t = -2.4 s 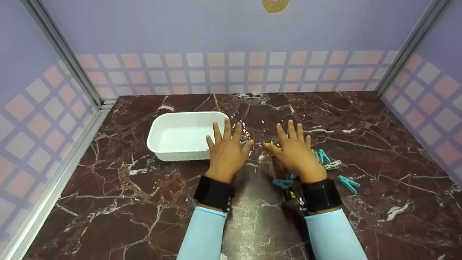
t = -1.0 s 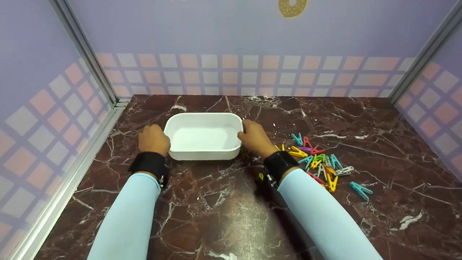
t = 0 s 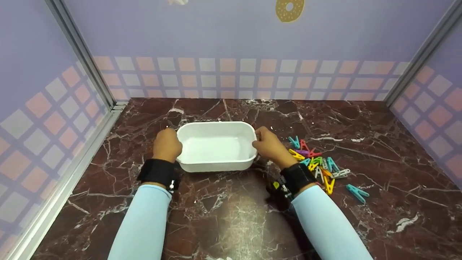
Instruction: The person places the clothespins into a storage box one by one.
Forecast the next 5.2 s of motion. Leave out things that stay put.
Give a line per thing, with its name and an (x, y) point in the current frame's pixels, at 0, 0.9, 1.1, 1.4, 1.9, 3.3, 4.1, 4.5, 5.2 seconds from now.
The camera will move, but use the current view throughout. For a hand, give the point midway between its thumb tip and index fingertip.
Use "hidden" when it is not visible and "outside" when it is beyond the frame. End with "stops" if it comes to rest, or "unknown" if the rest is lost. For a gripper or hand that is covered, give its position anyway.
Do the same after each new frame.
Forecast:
white plastic storage box: (216, 146) (241, 154) (243, 155) (244, 155) (245, 155) (245, 181) (248, 167) (248, 168) (255, 180)
left hand: (173, 138) (197, 143) (199, 143) (199, 144) (202, 146) (210, 149) (209, 146) (215, 149) (228, 151)
right hand: (253, 137) (278, 146) (280, 147) (281, 148) (283, 149) (270, 162) (272, 156) (272, 160) (276, 154)

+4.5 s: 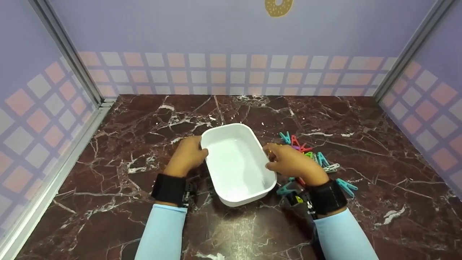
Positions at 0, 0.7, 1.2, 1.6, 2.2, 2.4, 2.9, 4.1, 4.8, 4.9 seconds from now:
white plastic storage box: (238, 164) (246, 175) (249, 176) stops
left hand: (205, 146) (218, 147) stops
right hand: (262, 156) (267, 150) (270, 153) (271, 147) (286, 149) (284, 154) (286, 161) (279, 156) (278, 160) (277, 162)

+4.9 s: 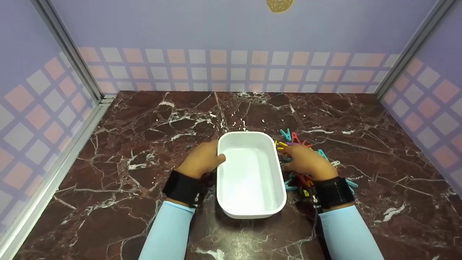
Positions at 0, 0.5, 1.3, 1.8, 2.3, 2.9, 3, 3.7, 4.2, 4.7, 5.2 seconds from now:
teal clothespin: hidden hidden hidden (290, 152) (282, 152) (264, 161) (264, 161) (257, 166) (257, 170) (256, 172) (259, 173)
right hand: (278, 159) (279, 161) (283, 157) (285, 153) (277, 154) (259, 160) (258, 160) (252, 166) (256, 168) (256, 167) (252, 165)

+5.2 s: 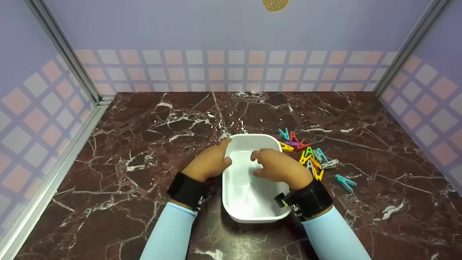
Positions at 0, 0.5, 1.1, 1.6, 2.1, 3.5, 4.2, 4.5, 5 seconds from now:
right hand: (250, 164) (254, 155) (285, 151) (283, 152) (280, 149) (277, 154) (277, 156) (280, 154) (284, 148)

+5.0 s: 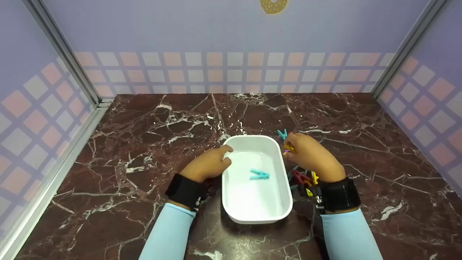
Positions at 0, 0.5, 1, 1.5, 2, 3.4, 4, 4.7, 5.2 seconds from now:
yellow clothespin: (288, 147) (275, 149) (254, 160) (252, 169) (254, 172) (260, 174) stops
right hand: (282, 149) (268, 150) (248, 162) (249, 169) (250, 169) (284, 140) (286, 150) (282, 157) (281, 158)

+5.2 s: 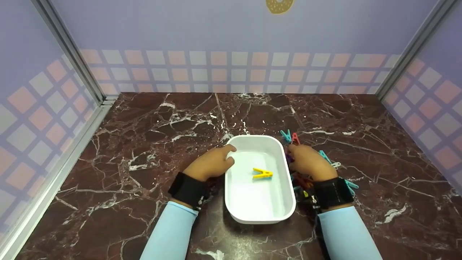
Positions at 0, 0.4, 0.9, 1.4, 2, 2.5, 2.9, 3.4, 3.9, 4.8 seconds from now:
purple clothespin: (289, 157) (289, 157) (291, 155) (290, 148) (275, 153) (259, 162) (250, 171) (249, 176) stops
right hand: (284, 158) (282, 158) (286, 154) (287, 150) (270, 152) (255, 161) (250, 171) (249, 175) (251, 174) unknown

